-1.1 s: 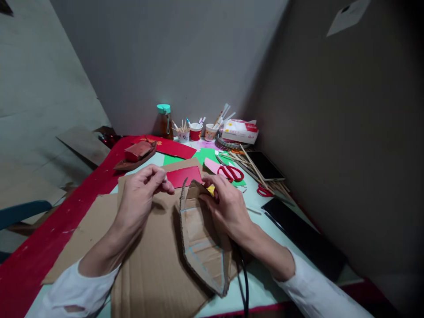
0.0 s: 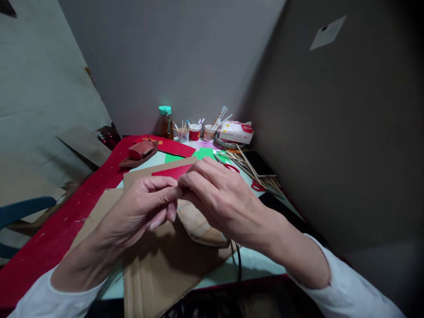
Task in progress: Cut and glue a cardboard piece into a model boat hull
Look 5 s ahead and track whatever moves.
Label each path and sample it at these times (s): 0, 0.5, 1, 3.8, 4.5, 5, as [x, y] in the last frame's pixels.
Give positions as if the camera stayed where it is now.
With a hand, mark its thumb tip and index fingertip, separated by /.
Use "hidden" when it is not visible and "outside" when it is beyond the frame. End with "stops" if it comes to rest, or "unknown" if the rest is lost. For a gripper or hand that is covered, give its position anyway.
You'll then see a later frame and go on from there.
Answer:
left hand: [189, 189]/[180, 200] [195, 213]/[184, 226] [205, 226]/[210, 222] [196, 286]/[199, 312] unknown
right hand: [187, 191]/[181, 192] [190, 210]/[174, 218] [216, 223]/[215, 237] unknown

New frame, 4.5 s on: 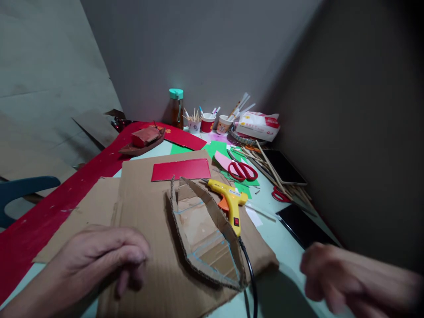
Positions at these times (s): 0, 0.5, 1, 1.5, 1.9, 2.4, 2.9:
cardboard boat hull: [205, 233] [206, 233] [193, 253] outside hidden hidden hidden

